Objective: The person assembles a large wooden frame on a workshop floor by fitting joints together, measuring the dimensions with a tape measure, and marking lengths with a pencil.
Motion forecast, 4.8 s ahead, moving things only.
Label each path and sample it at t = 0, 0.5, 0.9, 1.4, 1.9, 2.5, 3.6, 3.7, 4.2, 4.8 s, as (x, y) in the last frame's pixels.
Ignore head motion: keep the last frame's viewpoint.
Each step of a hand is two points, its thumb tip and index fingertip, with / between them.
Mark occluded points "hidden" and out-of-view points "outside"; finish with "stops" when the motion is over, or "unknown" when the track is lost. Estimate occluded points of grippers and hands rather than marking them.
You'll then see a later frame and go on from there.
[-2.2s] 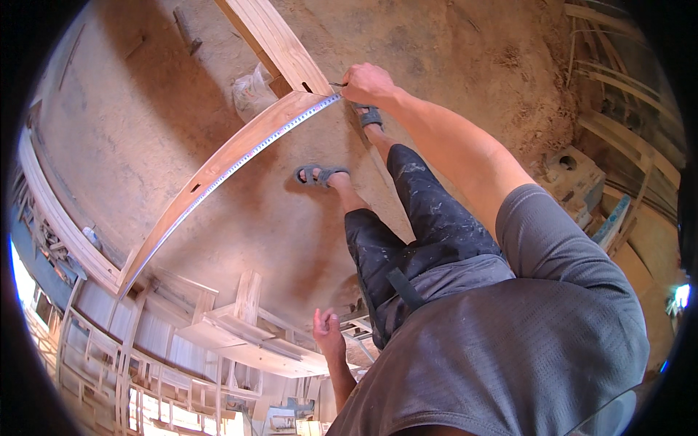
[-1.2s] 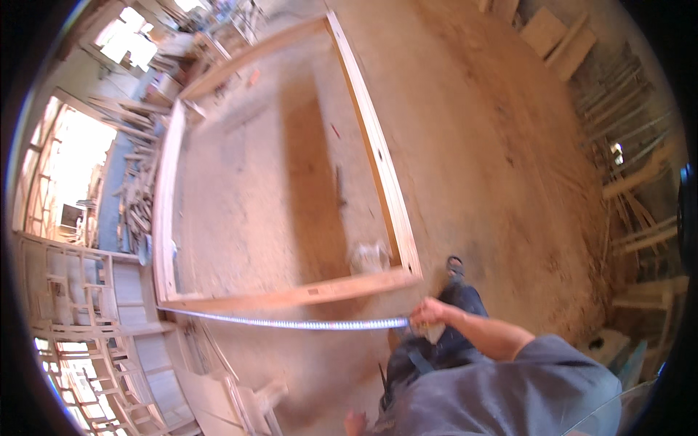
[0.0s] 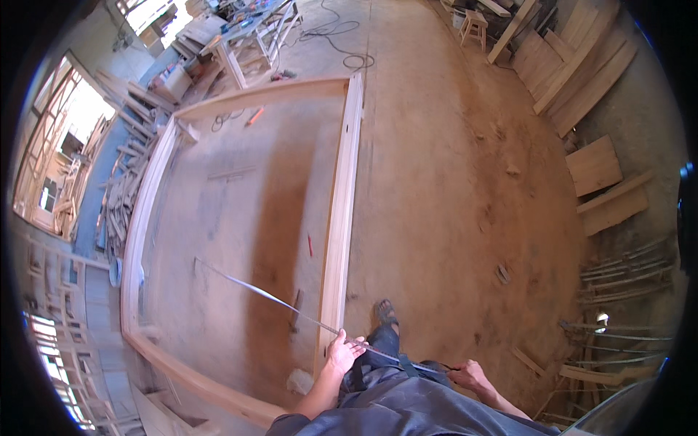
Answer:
retractable tape measure: (450, 375) (476, 235) (470, 119) (446, 56) (436, 43) (434, 52) (398, 19) (390, 18) (346, 17) (294, 65)
left hand: (332, 332)/(347, 337) (309, 234)/(317, 233) (331, 183)/(340, 176) (341, 136)/(346, 135) (350, 114)/(355, 115) (347, 107)/(350, 109) (359, 91)/(364, 97) (358, 93)/(363, 98) (367, 87)/(367, 92) (379, 44)/(389, 49)
right hand: (443, 373)/(444, 371) (474, 228)/(478, 230) (468, 108)/(470, 113) (447, 55)/(450, 58) (435, 41)/(439, 42) (439, 55)/(444, 58) (397, 20)/(401, 20) (388, 19)/(392, 19) (349, 18)/(350, 18) (293, 63)/(293, 64)

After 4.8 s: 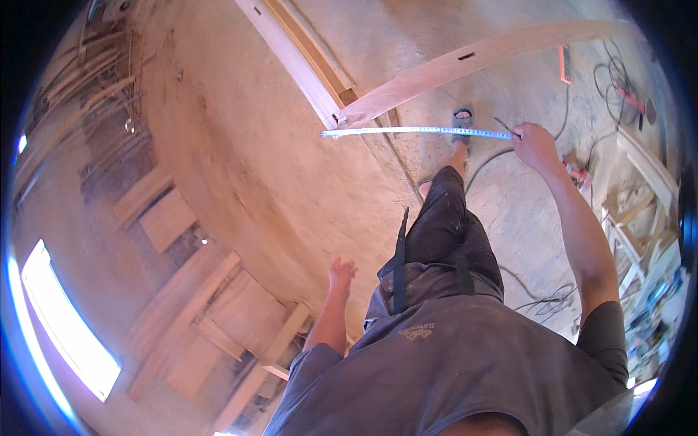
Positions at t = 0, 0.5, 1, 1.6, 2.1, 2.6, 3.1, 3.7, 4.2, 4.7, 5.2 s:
retractable tape measure: (514, 136) (504, 86) (564, 64) (637, 61) hidden hidden hidden hidden hidden hidden hidden
left hand: (350, 261)/(338, 256) (419, 256)/(407, 250) (465, 251)/(448, 243) (561, 177)/(539, 171) (617, 121)/(597, 116) unknown
right hand: (516, 138)/(518, 140) (509, 87)/(510, 91) (568, 65)/(567, 66) (641, 64)/(639, 65) unknown

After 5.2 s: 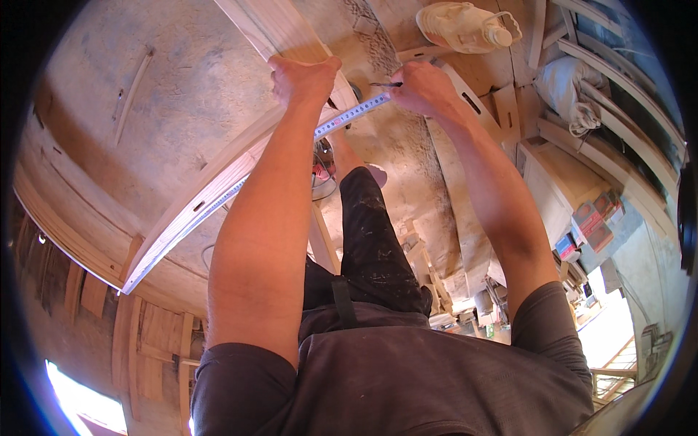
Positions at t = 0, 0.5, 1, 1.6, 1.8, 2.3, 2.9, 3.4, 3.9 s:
left hand: (336, 63)/(276, 66) (335, 64)/(278, 64) (338, 63)/(280, 62) (239, 168)/(218, 162) (237, 195)/(219, 189) (249, 209)/(229, 199) (262, 223)/(251, 213) (257, 238)/(246, 229) (258, 233)/(247, 223)
right hand: (396, 93)/(394, 85) (397, 92)/(396, 85) (399, 91)/(396, 83) (400, 92)/(405, 86) (398, 92)/(403, 87) (397, 91)/(404, 82) (403, 97)/(409, 93) (404, 99)/(409, 97) (407, 101)/(413, 97)

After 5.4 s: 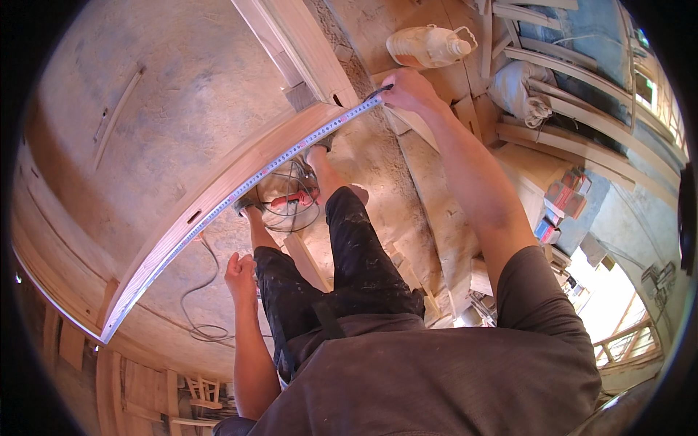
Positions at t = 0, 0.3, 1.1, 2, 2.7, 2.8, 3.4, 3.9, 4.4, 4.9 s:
retractable tape measure: (383, 97) (384, 97) (381, 98) (382, 97) (392, 102) (392, 118) (282, 258) (240, 277) (281, 251) (261, 260)
left hand: (249, 258)/(238, 253) (251, 257)/(238, 253) (251, 264)/(239, 259) (255, 274)/(245, 268) (250, 270)/(239, 264) (247, 272)/(236, 266) (185, 303)/(188, 293) (138, 310)/(141, 303) (280, 258)/(277, 243) (262, 259)/(261, 259)
right hand: (382, 97)/(385, 92) (384, 98)/(384, 91) (386, 96)/(382, 87) (386, 92)/(388, 87) (396, 100)/(395, 94) (397, 118)/(397, 114) (284, 259)/(289, 258) (245, 279)/(247, 274) (276, 245)/(268, 245) (337, 176)/(330, 180)

